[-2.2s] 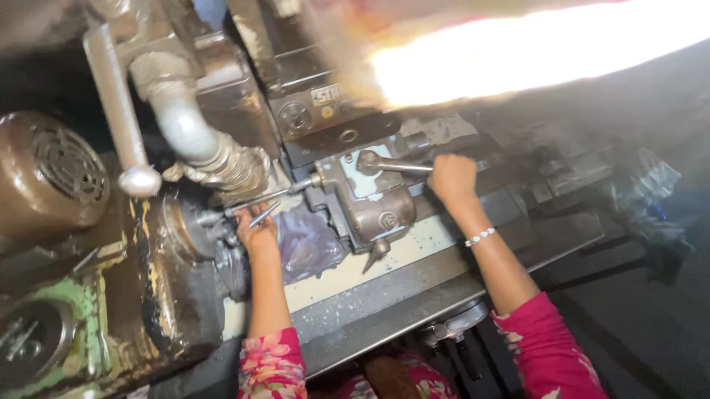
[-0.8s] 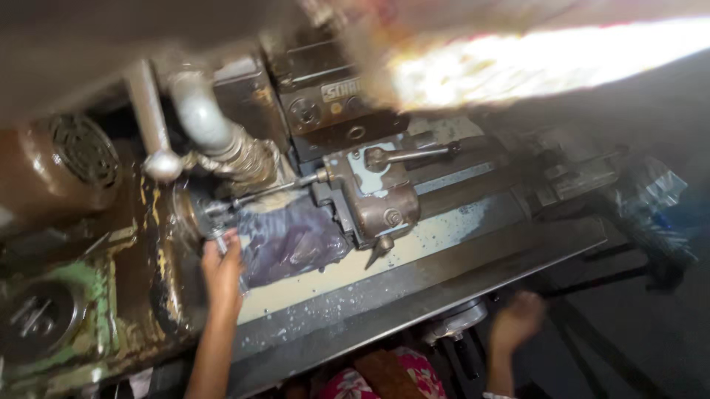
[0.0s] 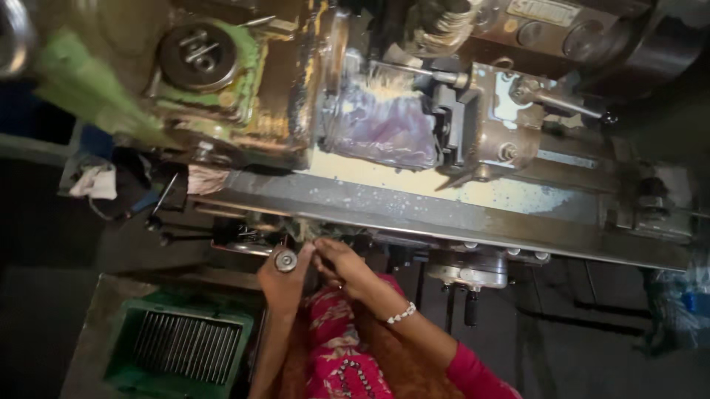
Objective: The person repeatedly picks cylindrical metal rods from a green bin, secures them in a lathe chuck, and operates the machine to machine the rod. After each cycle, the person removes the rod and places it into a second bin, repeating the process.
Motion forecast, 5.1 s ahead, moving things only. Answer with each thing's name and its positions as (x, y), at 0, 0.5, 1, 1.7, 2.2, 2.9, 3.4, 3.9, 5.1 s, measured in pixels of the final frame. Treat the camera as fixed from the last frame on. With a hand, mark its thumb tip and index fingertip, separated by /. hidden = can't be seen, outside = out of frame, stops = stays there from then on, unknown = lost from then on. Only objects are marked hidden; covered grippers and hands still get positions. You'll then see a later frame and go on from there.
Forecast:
steel rod: (286, 262) (272, 287) (266, 311) (230, 327) (214, 334) hidden hidden hidden hidden
metal lathe dog clamp: (290, 259) (276, 284) (277, 302) (319, 268) (363, 285) (327, 297) (301, 306) (301, 293) (379, 263)
left hand: (306, 248)/(297, 260) (293, 266)/(275, 278) (269, 288)/(259, 302) (253, 311)/(234, 303) (225, 333)/(205, 327) outside (193, 373)/(211, 355) (291, 294)/(307, 284) (383, 276)/(380, 256)
right hand: (322, 245)/(317, 253) (312, 251)/(307, 264) (293, 276)/(287, 286) (333, 267)/(337, 261) (361, 286)/(362, 280) (382, 286)/(381, 279) (312, 302)/(312, 295) (323, 310)/(324, 304) (402, 257)/(386, 269)

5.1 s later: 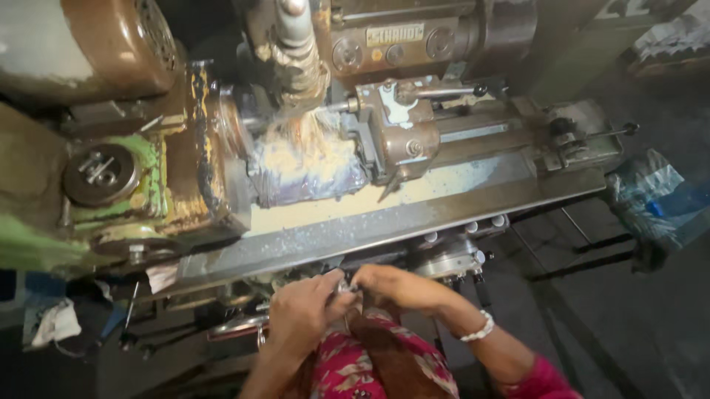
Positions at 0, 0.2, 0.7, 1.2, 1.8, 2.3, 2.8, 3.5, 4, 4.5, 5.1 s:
steel rod: hidden hidden (318, 264) (343, 269) (333, 224) (318, 212) (327, 203) (336, 195) (325, 208) (324, 192) (316, 126)
metal lathe dog clamp: (344, 287) (346, 292) (318, 248) (339, 225) (333, 211) (319, 192) (323, 187) (328, 154) (310, 170) (307, 159) (287, 129)
left hand: (346, 297)/(338, 280) (346, 295)/(337, 274) (306, 251)/(324, 255) (319, 229)/(343, 239) (350, 220)/(342, 217) (332, 213)/(326, 211) (347, 201)/(342, 211) (336, 157)/(330, 184) (315, 173)/(312, 202) (310, 164)/(310, 177) (299, 109)/(296, 109)
right hand: (366, 273)/(357, 290) (360, 277)/(360, 294) (374, 242)/(375, 239) (364, 245)/(367, 227) (372, 235)/(377, 223) (368, 213)/(371, 203) (354, 207)/(367, 197) (448, 150)/(441, 164) unknown

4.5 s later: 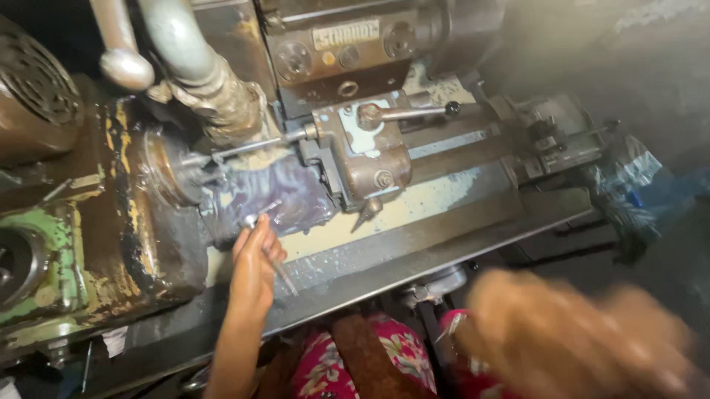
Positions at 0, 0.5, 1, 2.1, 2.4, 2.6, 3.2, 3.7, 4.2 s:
steel rod: (250, 149) (250, 149) (246, 156) (251, 167) (196, 215) (194, 276) outside outside hidden
steel rod: (275, 264) (269, 157) (256, 169) (249, 146) (246, 145) (246, 145) (246, 145) hidden hidden
metal lathe dog clamp: (252, 222) (236, 163) (220, 177) (212, 157) (213, 154) (213, 154) (213, 154) hidden hidden
metal lathe dog clamp: (219, 158) (219, 158) (221, 156) (219, 171) (182, 222) (127, 372) outside outside outside
left hand: (261, 217)/(262, 232) (249, 136)/(245, 136) (222, 145)/(222, 141) (223, 147)/(226, 146) (200, 233)/(204, 233) (156, 355)/(166, 366) outside outside outside

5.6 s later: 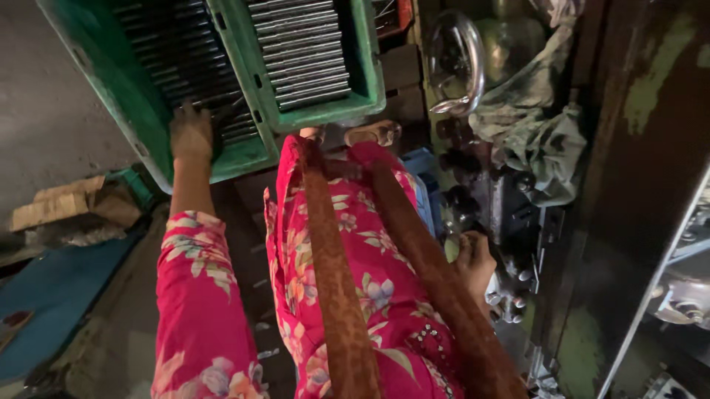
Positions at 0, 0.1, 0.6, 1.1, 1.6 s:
steel rod: (222, 113) (221, 111) (221, 94) (467, 179) (485, 226)
metal lathe dog clamp: hidden hidden (427, 182) (496, 174) (486, 227)
left hand: (205, 109)/(203, 102) (209, 112)/(206, 106) (232, 86)/(239, 90) (483, 161)/(480, 167) (483, 242)/(498, 205)
right hand: (465, 238)/(465, 236) (461, 235)/(462, 233) (437, 190)/(442, 183) (496, 211)/(514, 211) (509, 267)/(500, 245)

